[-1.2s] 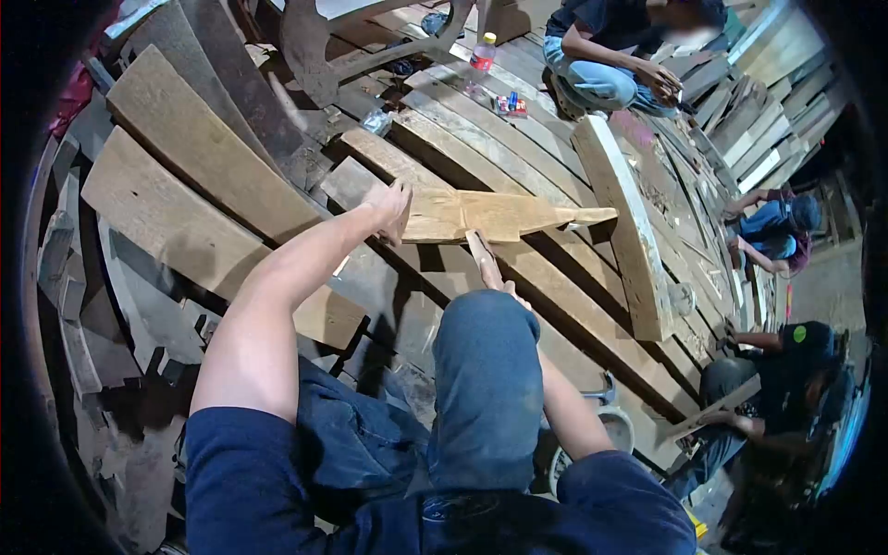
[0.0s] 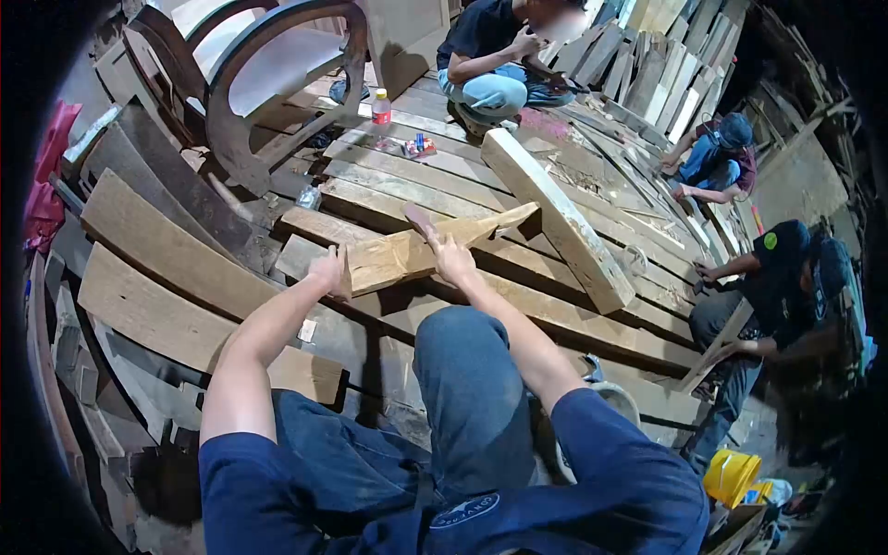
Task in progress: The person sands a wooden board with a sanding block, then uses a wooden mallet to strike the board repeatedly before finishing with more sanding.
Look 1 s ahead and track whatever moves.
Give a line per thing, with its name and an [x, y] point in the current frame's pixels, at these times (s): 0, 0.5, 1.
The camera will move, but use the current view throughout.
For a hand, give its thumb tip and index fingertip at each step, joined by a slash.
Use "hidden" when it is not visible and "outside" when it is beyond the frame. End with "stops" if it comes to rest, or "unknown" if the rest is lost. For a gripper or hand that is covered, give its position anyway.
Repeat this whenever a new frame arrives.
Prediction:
tapered light wooden board: [423, 251] [441, 247] [449, 245]
left hand: [347, 303]/[338, 243] [380, 283]/[367, 228] [398, 285]/[401, 231]
right hand: [441, 254]/[428, 225] [556, 337]/[579, 311] [554, 420]/[588, 409]

